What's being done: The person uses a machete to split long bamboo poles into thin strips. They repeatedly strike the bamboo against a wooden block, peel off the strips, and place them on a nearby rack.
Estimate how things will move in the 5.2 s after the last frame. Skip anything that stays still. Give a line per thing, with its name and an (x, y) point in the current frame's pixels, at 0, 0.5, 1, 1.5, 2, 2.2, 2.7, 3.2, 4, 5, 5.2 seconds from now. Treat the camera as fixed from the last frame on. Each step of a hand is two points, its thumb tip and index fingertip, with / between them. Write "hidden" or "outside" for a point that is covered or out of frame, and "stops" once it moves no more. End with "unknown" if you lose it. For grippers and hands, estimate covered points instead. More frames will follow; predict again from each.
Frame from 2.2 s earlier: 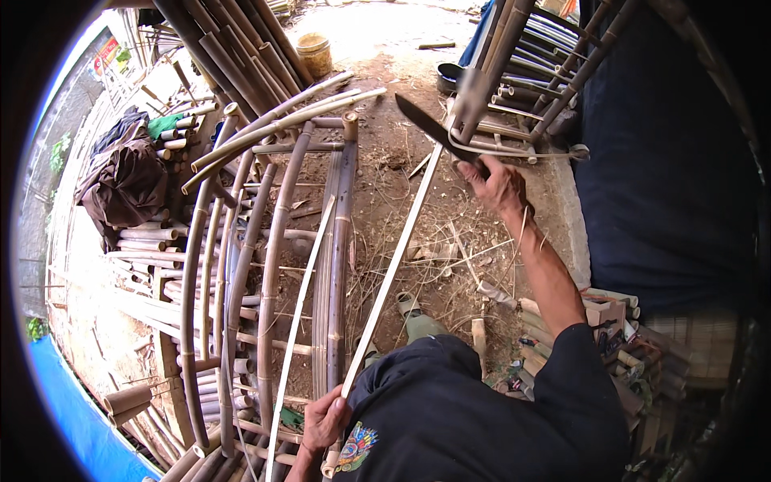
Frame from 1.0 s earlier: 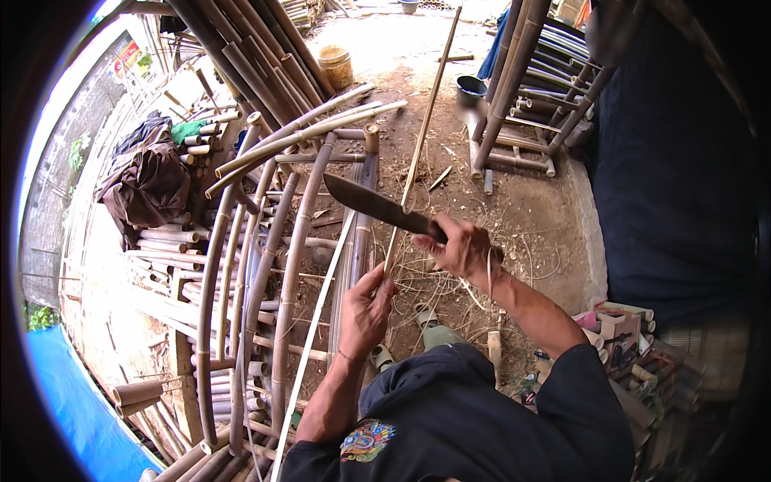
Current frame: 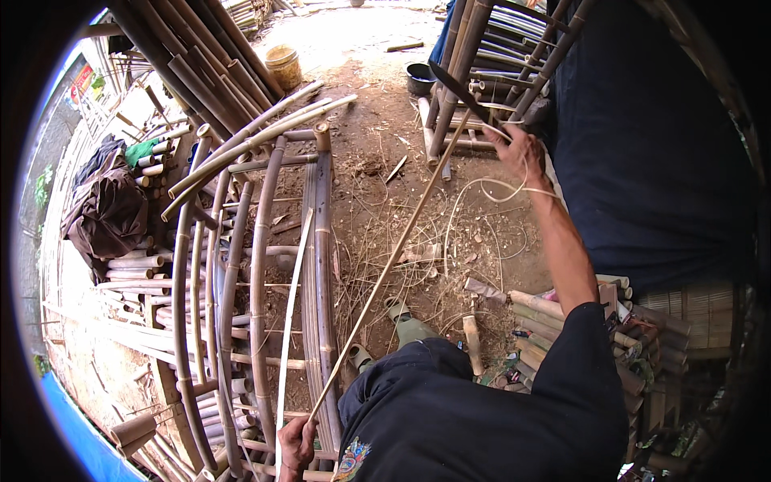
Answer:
machete with wooden handle: (470, 101) (529, 112) (376, 185) (433, 136) (540, 117) (469, 158) (378, 168) (339, 262) (519, 112) (406, 160) (430, 125)
long thin bamboo strip: (390, 263) (369, 249) (380, 221) (402, 234) (394, 270) (398, 256) (365, 235) (351, 230) (380, 259) (392, 210) (405, 239)
left hand: (313, 422)/(315, 421) (301, 406)/(306, 403) (358, 307)/(364, 295) (348, 370)/(354, 359) (311, 433)/(319, 432) (339, 393)/(341, 390) (352, 302)/(361, 290) (348, 298)/(348, 281) (333, 421)/(338, 411) (376, 336)/(372, 329) (373, 385)/(370, 376)
right hand: (481, 133)/(495, 137) (516, 122)/(518, 150) (393, 230)/(412, 227) (444, 173)/(462, 177) (531, 121)/(524, 144) (455, 163)/(451, 173) (391, 203)/(408, 213) (370, 259)/(389, 252) (501, 109)/(504, 135) (424, 168)/(441, 172) (452, 139)/(467, 155)

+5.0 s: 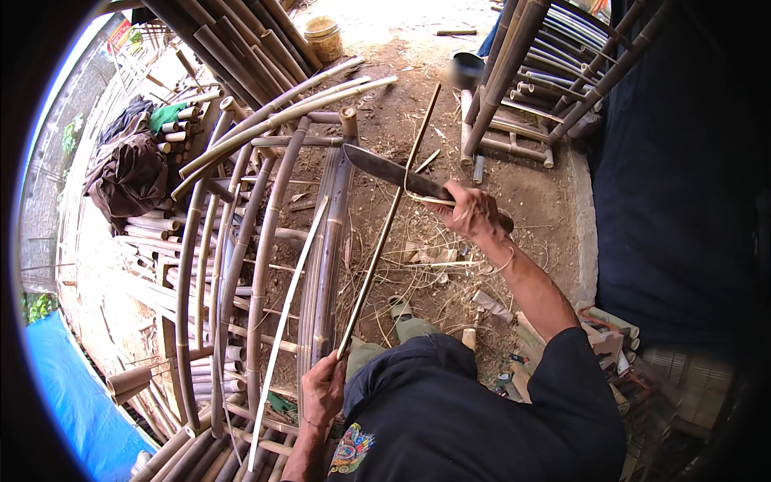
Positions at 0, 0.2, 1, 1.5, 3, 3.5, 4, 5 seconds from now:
machete with wooden handle: (410, 181) (448, 138) (308, 296) (299, 274) (301, 198) (308, 191) (299, 246) (292, 340)
long thin bamboo strip: (385, 235) (399, 264) (229, 353) (266, 345) (271, 280) (267, 276) (282, 316) (298, 375)
left hand: (342, 365)/(341, 356) (334, 404)/(334, 395) (109, 462)/(126, 460) (226, 455)/(231, 442) (232, 385)/(235, 391) (229, 374)/(232, 384) (281, 355)/(279, 358) (296, 406)/(297, 420)
right hand: (427, 196)/(450, 198) (470, 161)/(487, 179) (298, 305)/(310, 311) (293, 289)/(293, 296) (297, 209)/(305, 210) (307, 198)/(314, 203) (503, 258)/(509, 257) (298, 329)/(290, 334)

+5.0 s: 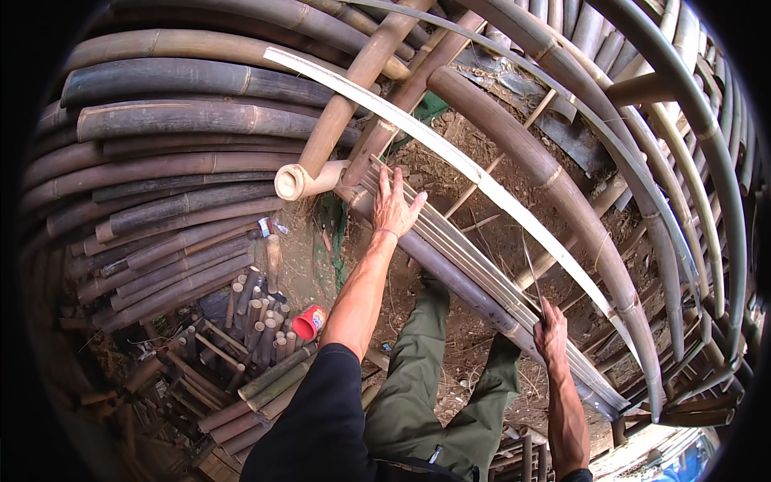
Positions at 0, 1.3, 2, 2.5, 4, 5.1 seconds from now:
machete with wooden handle: (535, 283) (538, 288) (558, 354) (563, 367) (578, 385) (561, 436)
long thin bamboo strip: (482, 260) (483, 264) (517, 293) hidden hidden hidden
pale white bamboo strip: (484, 181) (484, 181) (484, 181) (484, 181) (484, 181) (520, 242)
left hand: (424, 194)/(394, 167) (423, 198)/(395, 171) (478, 247)/(468, 213) (469, 234)/(460, 204) (531, 335)/(547, 308) (560, 290)/(562, 277)
right hand: (541, 323)/(544, 297) (537, 332)/(542, 306) (535, 388)/(564, 374) (528, 387)/(552, 380) (557, 417)/(571, 400) (542, 446)/(551, 445)

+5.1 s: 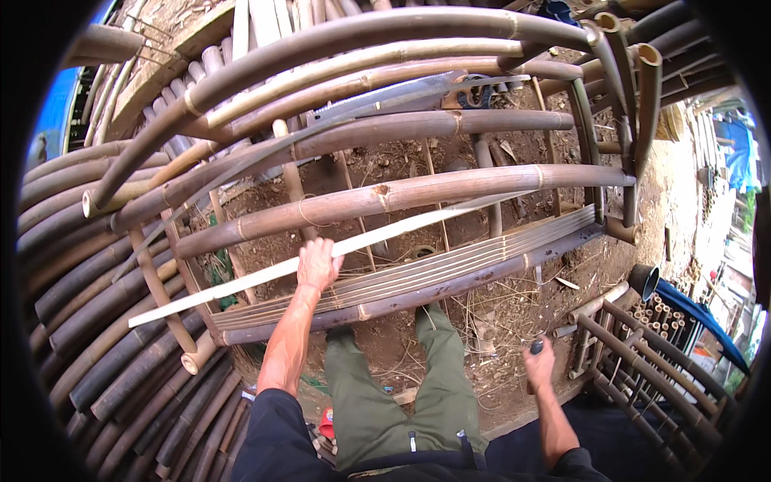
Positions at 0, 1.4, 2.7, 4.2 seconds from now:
machete with wooden handle: (537, 319) (467, 416) outside (502, 434)
grey-green bamboo strip: (265, 151) (239, 185) outside (550, 453)
pale white bamboo strip: (331, 251) outside stops
left hand: (342, 260)/(331, 253) (62, 268)/(73, 262) unknown
right hand: (526, 347)/(540, 334) (441, 438)/(450, 428) outside (489, 445)/(479, 447)

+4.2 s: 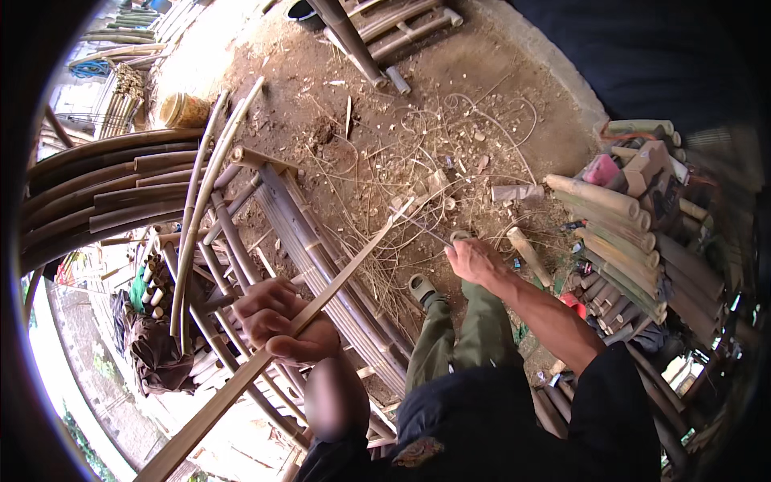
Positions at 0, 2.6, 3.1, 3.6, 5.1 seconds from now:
machete with wooden handle: (431, 234) (410, 194) (435, 192) (440, 205) (244, 341)
grey-green bamboo strip: (316, 307) hidden (366, 226) (393, 300) (274, 352)
right hand: (448, 248)/(459, 255) (421, 202)/(425, 203) (430, 208)/(437, 213) (421, 215)/(424, 225) (290, 381)/(310, 337)

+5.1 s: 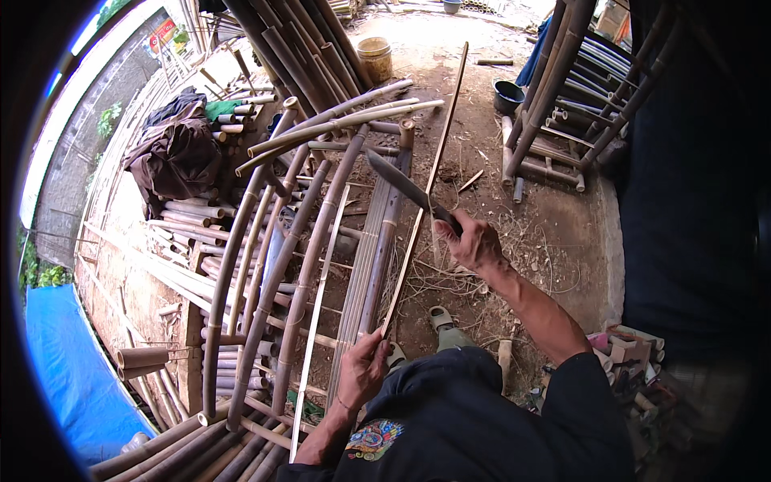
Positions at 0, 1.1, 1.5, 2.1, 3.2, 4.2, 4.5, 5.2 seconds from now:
machete with wooden handle: (419, 196) (570, 110) (434, 220) (476, 171) (427, 224) (519, 125) (607, 144) (472, 184)
grey-green bamboo strip: (418, 223) (437, 238) (438, 212) (456, 225) (432, 209) (460, 258) (495, 269) (472, 226)
left hand: (383, 343)/(384, 329) (343, 389)/(348, 386) (417, 269)/(424, 260) (421, 304)/(424, 286) (396, 282)/(416, 275) (378, 370)/(402, 358) (337, 413)/(359, 407) (431, 301)/(437, 287)
right hand: (429, 241)/(446, 239) (561, 122)/(562, 140) (448, 251)/(467, 249) (479, 217)/(490, 222) (460, 244)/(479, 234) (537, 165)/(545, 168) (603, 147)/(604, 161) (485, 229)/(497, 234)

